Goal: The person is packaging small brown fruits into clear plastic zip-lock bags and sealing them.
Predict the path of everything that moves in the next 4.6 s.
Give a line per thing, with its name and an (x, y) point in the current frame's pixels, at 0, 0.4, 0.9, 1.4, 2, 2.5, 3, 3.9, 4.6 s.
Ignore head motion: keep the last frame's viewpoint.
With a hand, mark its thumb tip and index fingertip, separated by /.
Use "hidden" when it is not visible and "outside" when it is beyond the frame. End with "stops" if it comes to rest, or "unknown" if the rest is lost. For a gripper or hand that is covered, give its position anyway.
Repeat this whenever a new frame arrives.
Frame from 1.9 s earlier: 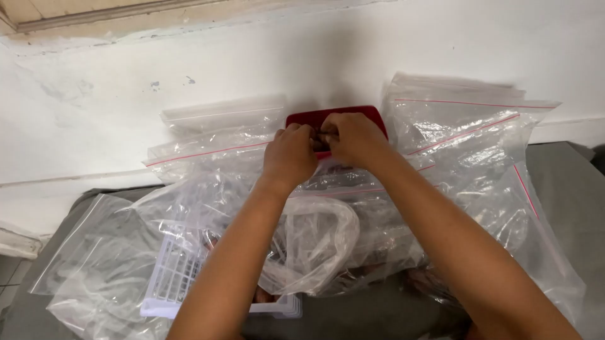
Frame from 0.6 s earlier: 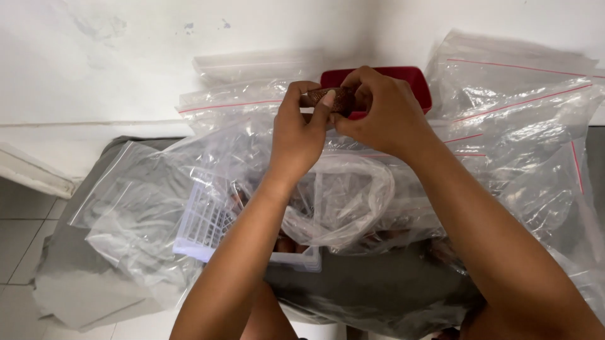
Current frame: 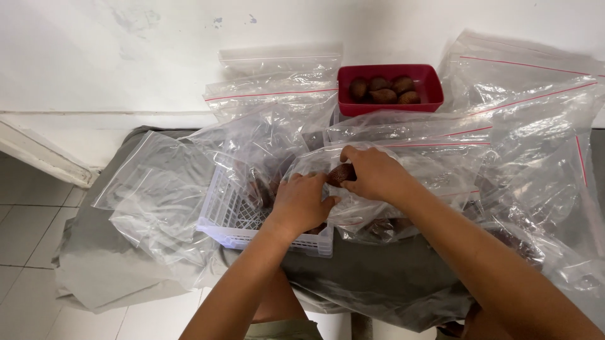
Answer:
small brown fruit: (383, 95) (383, 95) (383, 95) (382, 94) (380, 93) (382, 79) (359, 120) (366, 178) (365, 181)
left hand: (334, 197)/(327, 179) (336, 199)/(325, 176) (327, 181)/(331, 167) (362, 109)/(362, 87) (371, 105)/(370, 107) (376, 82)/(373, 69) (345, 113)/(348, 121) (350, 203)/(335, 167) (346, 183)/(345, 170)
right hand: (345, 185)/(345, 163) (351, 183)/(351, 163) (344, 169)/(344, 157) (377, 107)/(372, 104) (390, 98)/(384, 86) (378, 90)/(391, 76) (360, 127)/(364, 101) (375, 185)/(373, 171) (360, 178)/(358, 166)

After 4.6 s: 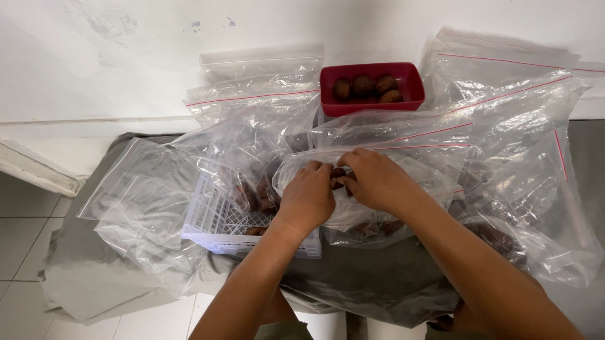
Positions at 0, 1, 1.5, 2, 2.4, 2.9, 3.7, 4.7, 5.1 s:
clear zip-lock bag: (342, 196) (349, 190) (349, 190) (349, 190) (349, 190) (338, 204) (363, 190) (358, 192) (351, 164)
small brown fruit: (351, 181) (357, 203) (357, 203) (357, 203) (357, 203) (357, 203) (357, 203) (357, 203) (347, 172)
small brown fruit: (341, 88) (343, 83) (344, 80) (343, 75) (347, 76) (334, 183) (352, 189) (352, 189) (340, 153)
left hand: (330, 184)/(329, 171) (344, 102)/(348, 86) (338, 88)/(340, 81) (338, 90)/(344, 74) (351, 108)/(352, 92) (326, 205)/(321, 178) (354, 209)/(345, 166) (345, 196)/(347, 170) (331, 175)/(333, 137)
right hand: (344, 179)/(342, 167) (355, 95)/(352, 90) (350, 93)/(344, 80) (353, 96)/(347, 81) (349, 89)/(352, 76) (339, 200)/(335, 177) (374, 199)/(366, 165) (363, 188)/(357, 166) (358, 146)/(353, 118)

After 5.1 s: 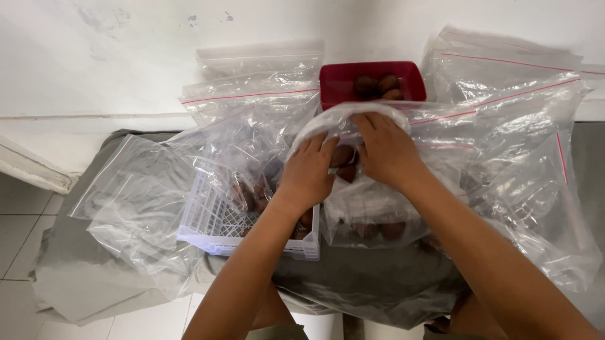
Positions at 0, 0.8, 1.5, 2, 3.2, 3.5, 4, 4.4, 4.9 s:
clear zip-lock bag: (352, 165) (347, 175) (357, 183) (357, 183) (348, 185) (348, 182) (348, 184) (349, 184) (354, 183)
small brown fruit: (347, 173) (346, 195) stops
small brown fruit: (342, 155) (341, 181) (335, 186) stops
small brown fruit: (365, 86) (365, 86) (363, 84) (361, 82) (356, 164) (347, 165) (344, 167) (347, 169) (345, 164)
left hand: (332, 176)/(334, 138) (333, 181)/(340, 163) (359, 82)/(362, 77) (353, 93)/(353, 89) (341, 178)/(338, 169) (337, 194)/(331, 167) (337, 198)/(331, 171) (346, 195)/(337, 171) (352, 176)/(349, 157)
right hand: (360, 147)/(355, 118) (356, 181)/(348, 170) (367, 81)/(365, 70) (369, 92)/(371, 87) (361, 181)/(354, 152) (361, 173)/(351, 154) (356, 178)/(354, 162) (352, 181)/(350, 166) (363, 162)/(357, 149)

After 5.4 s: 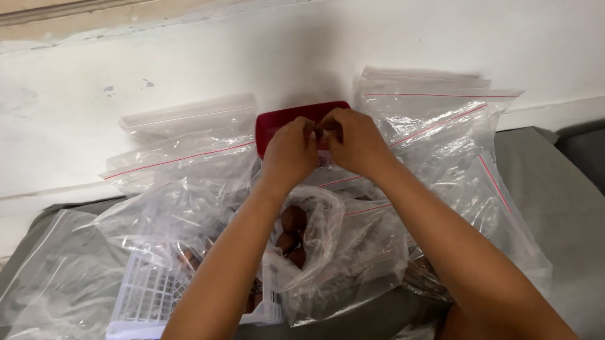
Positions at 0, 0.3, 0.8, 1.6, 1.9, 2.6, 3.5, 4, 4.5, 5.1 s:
small brown fruit: (323, 124) (324, 121) (321, 124) (297, 170) (291, 223) (289, 233) (284, 239) stops
small brown fruit: (328, 143) (328, 143) (328, 143) (328, 143) (328, 143) (328, 143) hidden hidden (319, 119) (297, 224)
left hand: (311, 135)/(312, 130) (313, 127)/(313, 134) (309, 137)/(315, 143) (268, 201)/(247, 170) (280, 248)/(272, 231) (276, 258)/(277, 234) (298, 142)/(307, 134) (311, 140)/(311, 153) (304, 129)/(309, 126) (265, 233)/(266, 230)
right hand: (328, 136)/(323, 125) (332, 122)/(328, 112) (324, 131)/(329, 117) (301, 186)/(303, 150) (294, 238)/(292, 210) (294, 233)/(287, 228) (319, 134)/(312, 127) (326, 140)/(329, 135) (321, 121)/(322, 109) (289, 240)/(286, 213)

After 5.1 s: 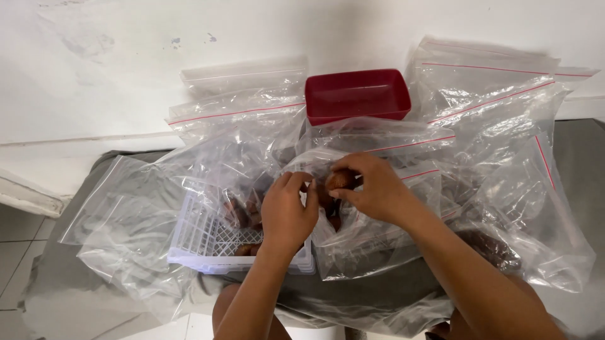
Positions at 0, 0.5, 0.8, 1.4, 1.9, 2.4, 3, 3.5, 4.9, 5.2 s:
clear zip-lock bag: (336, 203) (337, 202) (336, 201) (352, 210) (374, 234) (370, 249) (363, 256) (360, 260) (362, 264) (364, 266)
small brown fruit: (332, 186) (332, 186) (332, 186) (346, 206) hidden hidden hidden hidden hidden hidden
small brown fruit: (340, 180) (340, 217) (340, 217) (330, 234) hidden hidden hidden hidden hidden hidden
left hand: (311, 184)/(312, 182) (307, 203)/(281, 185) (303, 200)/(296, 193) (287, 206)/(271, 193) (293, 246)/(296, 228) (312, 278)/(313, 257) (301, 248)/(297, 246) (318, 283)/(325, 268) (306, 264)/(303, 264) (285, 262)/(289, 265)
right hand: (334, 193)/(332, 168) (366, 188)/(381, 163) (371, 196)/(383, 187) (430, 194)/(424, 168) (468, 216)/(476, 211) (435, 225)/(432, 220) (433, 248)/(436, 245) (410, 249)/(424, 257) (427, 266)/(408, 259) (431, 261)/(451, 270)

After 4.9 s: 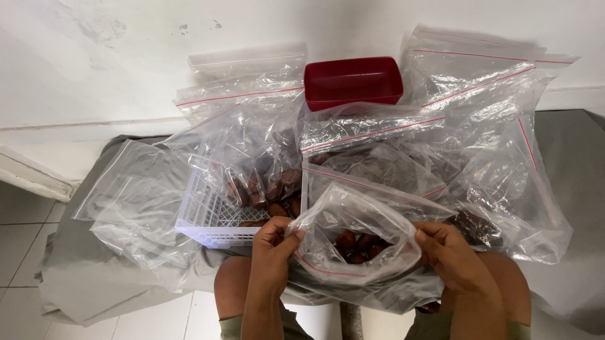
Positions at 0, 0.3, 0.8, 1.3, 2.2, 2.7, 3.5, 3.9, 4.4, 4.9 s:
clear zip-lock bag: (355, 238) (358, 240) (358, 240) (359, 222) (350, 237) (348, 236) (356, 239) (364, 217) (363, 228) (364, 235)
left hand: (303, 231)/(300, 230) (284, 229)/(287, 230) (289, 234)/(288, 233) (271, 206)/(279, 201) (257, 230)/(259, 221) (265, 227)/(268, 208) (270, 226)/(272, 212) (274, 203)/(276, 190) (273, 214)/(273, 202) (285, 217)/(291, 215)
right hand: (414, 235)/(397, 231) (418, 232)/(435, 239) (430, 223)/(429, 211) (445, 192)/(444, 175) (427, 219)/(432, 201) (433, 216)/(428, 206) (440, 204)/(449, 198) (467, 182)/(482, 185) (466, 196)/(468, 188) (469, 201)/(459, 196)

